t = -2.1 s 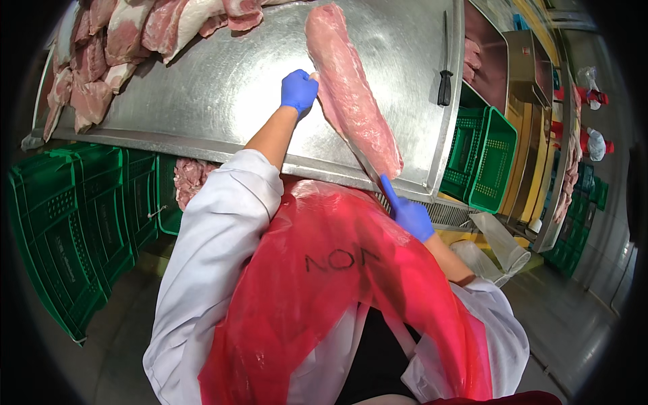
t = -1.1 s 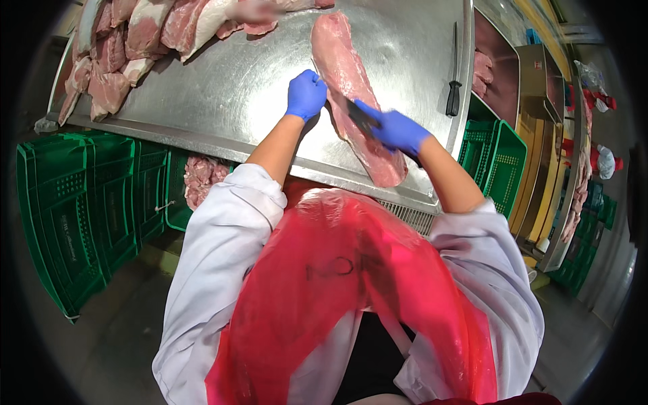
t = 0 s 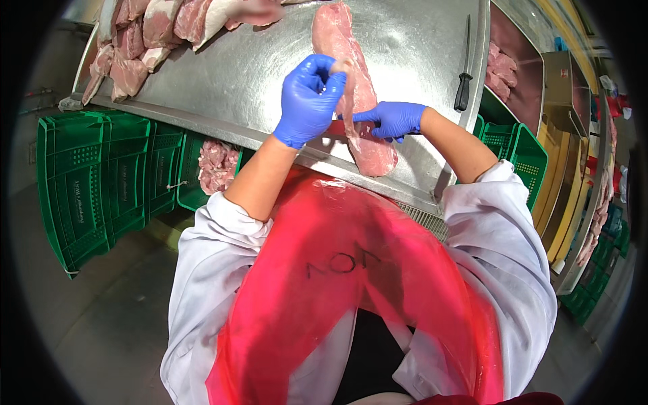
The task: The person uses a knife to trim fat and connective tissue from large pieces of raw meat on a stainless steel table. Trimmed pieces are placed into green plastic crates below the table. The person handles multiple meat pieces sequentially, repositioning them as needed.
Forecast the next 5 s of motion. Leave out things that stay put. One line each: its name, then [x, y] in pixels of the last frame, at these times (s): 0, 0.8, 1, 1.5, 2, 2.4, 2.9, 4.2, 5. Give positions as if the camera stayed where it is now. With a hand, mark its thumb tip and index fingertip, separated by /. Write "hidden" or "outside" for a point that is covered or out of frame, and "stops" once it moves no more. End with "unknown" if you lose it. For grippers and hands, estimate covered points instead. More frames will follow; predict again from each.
large knife with black handle: [349, 128] [429, 145] [435, 160] [414, 234] [438, 226] [451, 220] [452, 207] [405, 103] [396, 88]
long pork loin: [353, 89] [347, 86] [348, 90] [341, 134] [338, 128] [331, 85] [332, 73] [330, 78] [313, 72]
short thin meat trimming: [348, 101] [198, 191] hidden hidden hidden hidden hidden hidden hidden
left hand: [332, 74]/[329, 70] [197, 147]/[191, 133] [313, 87]/[331, 66] [349, 88]/[354, 83] [355, 131]/[370, 115] [306, 99]/[320, 71] [395, 86]/[401, 70] [389, 67]/[382, 64] [402, 76]/[397, 72]
right hand: [385, 134]/[352, 120] [436, 177]/[440, 142] [432, 190]/[445, 158] [392, 253]/[419, 237] [422, 248]/[446, 226] [440, 243]/[457, 220] [444, 227]/[461, 200] [403, 118]/[414, 94] [386, 109]/[397, 86]

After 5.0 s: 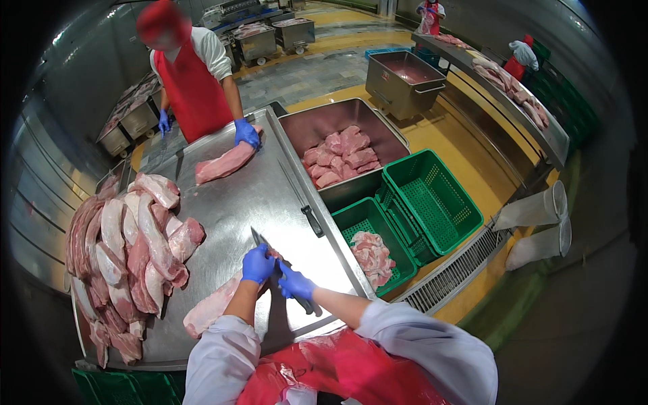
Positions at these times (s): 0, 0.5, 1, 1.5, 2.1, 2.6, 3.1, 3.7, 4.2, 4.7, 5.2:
large knife with black handle: [277, 265] [273, 295] [294, 268] [273, 290] [259, 258] [269, 299] [244, 282] [233, 312] [215, 300] [220, 341] [200, 322]
long pork loin: [225, 299] [240, 295] [241, 295] [231, 299] [241, 290] [242, 295] [239, 291] [238, 289] [234, 286] [227, 296] [223, 297]
long strip of fat and meat: hidden hidden [250, 277] [258, 270] [266, 263] [276, 264] [276, 265] [272, 265] [270, 259] [269, 269] [256, 263]
left hand: [272, 255]/[268, 256] [267, 251]/[261, 252] [242, 280]/[236, 267] [252, 272]/[246, 265] [273, 264]/[268, 260] [271, 258]/[266, 257] [268, 257]/[261, 256] [258, 265]/[249, 266] [248, 273]/[239, 275] [223, 283]/[212, 282] [206, 299]/[193, 297]
right hand: [283, 284]/[279, 262] [279, 306]/[275, 285] [298, 282]/[298, 256] [278, 298]/[273, 273] [278, 298]/[270, 297] [261, 296]/[263, 306] [249, 300]/[245, 285] [238, 326]/[236, 301] [217, 314]/[217, 301] [224, 353]/[221, 327] [203, 333]/[202, 312]

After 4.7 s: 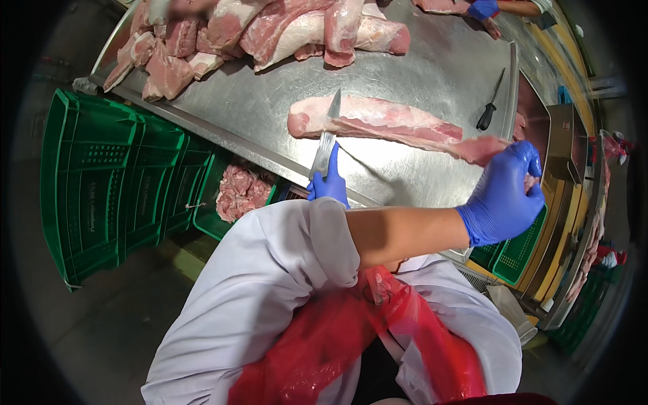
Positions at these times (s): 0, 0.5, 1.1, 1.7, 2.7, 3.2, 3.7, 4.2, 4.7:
large knife with black handle: [323, 154] [310, 112] [284, 94] [421, 212] [387, 185] [427, 202] [478, 193] [460, 196] [457, 177]
long strip of fat and meat: [430, 142] [431, 127] [482, 83] [408, 151] [403, 161] [443, 160] [467, 163] [453, 180] [456, 179]
small meaty offcut: hidden hidden hidden hidden [330, 162] [212, 183] hidden hidden hidden
left hand: [531, 182]/[530, 172] [547, 202]/[548, 188] unknown
right hand: [317, 170]/[339, 141] [302, 126]/[322, 104] [299, 121]/[310, 99] [430, 235]/[427, 204] [408, 203]/[391, 175] [436, 217]/[439, 189] [471, 208]/[489, 187] [455, 217]/[470, 194] [455, 201]/[464, 177]

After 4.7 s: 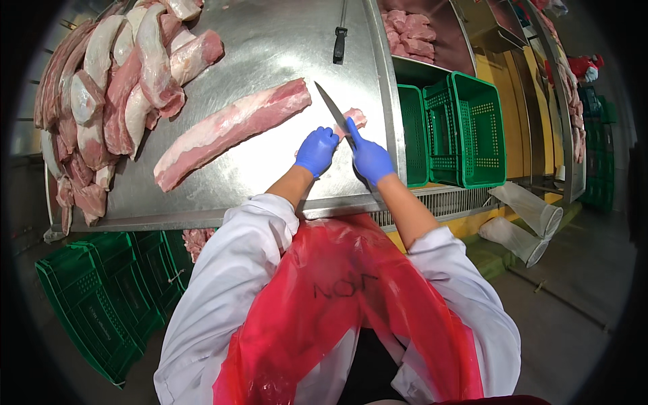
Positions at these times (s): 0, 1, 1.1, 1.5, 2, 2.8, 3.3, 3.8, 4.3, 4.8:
large knife with black handle: [344, 127] [459, 194] [453, 199] [383, 143] [296, 142] [371, 173] [349, 126] [342, 104] [320, 98] [292, 125]
long strip of fat and meat: [342, 130] [381, 119] hidden hidden hidden hidden hidden hidden hidden hidden
left hand: [333, 145]/[333, 143] [381, 126]/[382, 110] [352, 144]/[349, 141] [212, 182]/[208, 188] [164, 217]/[157, 215] [300, 86]/[292, 77] [288, 91]/[284, 90] [293, 94]/[290, 93] [279, 79]/[278, 79] [284, 80]/[283, 75]
right hand: [358, 150]/[352, 122] [445, 205]/[465, 191] [441, 210]/[462, 193] [380, 165]/[393, 135] [301, 160]/[302, 127] [357, 188]/[362, 181] [345, 143]/[350, 134] [337, 115]/[342, 108] [312, 106]/[325, 92] [291, 136]/[303, 108]

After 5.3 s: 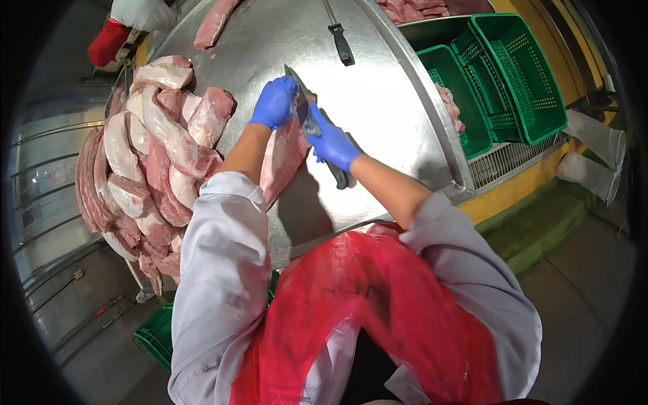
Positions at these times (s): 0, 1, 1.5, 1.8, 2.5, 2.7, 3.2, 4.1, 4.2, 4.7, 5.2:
large knife with black handle: [313, 124] [333, 112] [311, 103] [308, 133] [298, 126] [310, 165] [288, 146] [295, 201] [282, 185] [266, 172] [279, 205]
long pork loin: [277, 164] [289, 162] [280, 169] [278, 168] [270, 167] [271, 166] [265, 165] [261, 178] [260, 176] [251, 182] [245, 195]
long strip of fat and meat: hidden hidden [281, 99] [283, 99] [295, 92] [286, 93] [275, 90] [245, 111] [249, 114] [261, 145] [248, 158]
left hand: [297, 95]/[295, 92] [294, 102]/[279, 104] [282, 103]/[276, 112] [287, 99]/[280, 107] [291, 97]/[284, 99] [288, 93]/[283, 99] [273, 92]/[274, 97] [240, 96]/[244, 104] [241, 98]/[241, 104] [281, 108]/[281, 112] [269, 117]/[260, 123]
right hand: [316, 142]/[319, 108] [331, 125]/[340, 95] [309, 114]/[318, 84] [310, 142]/[309, 111] [302, 144]/[299, 117] [312, 169]/[305, 135] [296, 163]/[289, 129] [296, 203]/[288, 166] [287, 192]/[280, 157] [270, 186]/[268, 163] [275, 210]/[270, 183]

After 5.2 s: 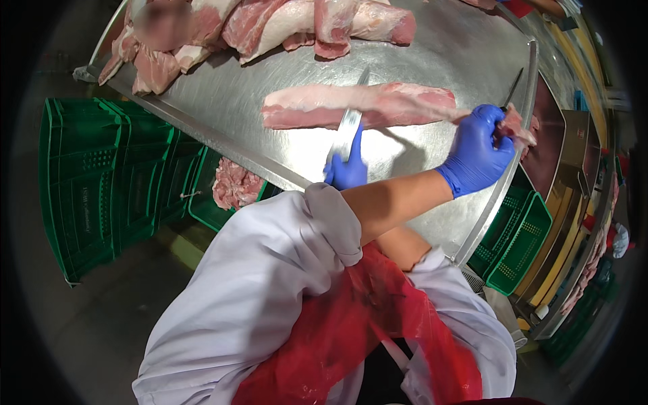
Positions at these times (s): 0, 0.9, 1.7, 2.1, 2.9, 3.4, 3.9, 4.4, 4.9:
large knife with black handle: [344, 140] [305, 138] [288, 89] [270, 107] [347, 208] [415, 242] [481, 224] [443, 213] [432, 187]
long pork loin: [356, 105] [354, 103] [348, 96] [370, 112] stops
long strip of fat and meat: [440, 109] [434, 90] [425, 71] [484, 81] [440, 118] [423, 133] [391, 162] [358, 151] [368, 157]
left hand: [507, 135]/[498, 127] [542, 137]/[534, 111] unknown
right hand: [340, 140]/[359, 117] [302, 135]/[328, 108] [275, 115]/[293, 91] [268, 115]/[283, 85] [304, 199]/[288, 159] [425, 268]/[415, 246] [480, 232]/[483, 219] [445, 229]/[451, 210] [432, 212]/[439, 194]

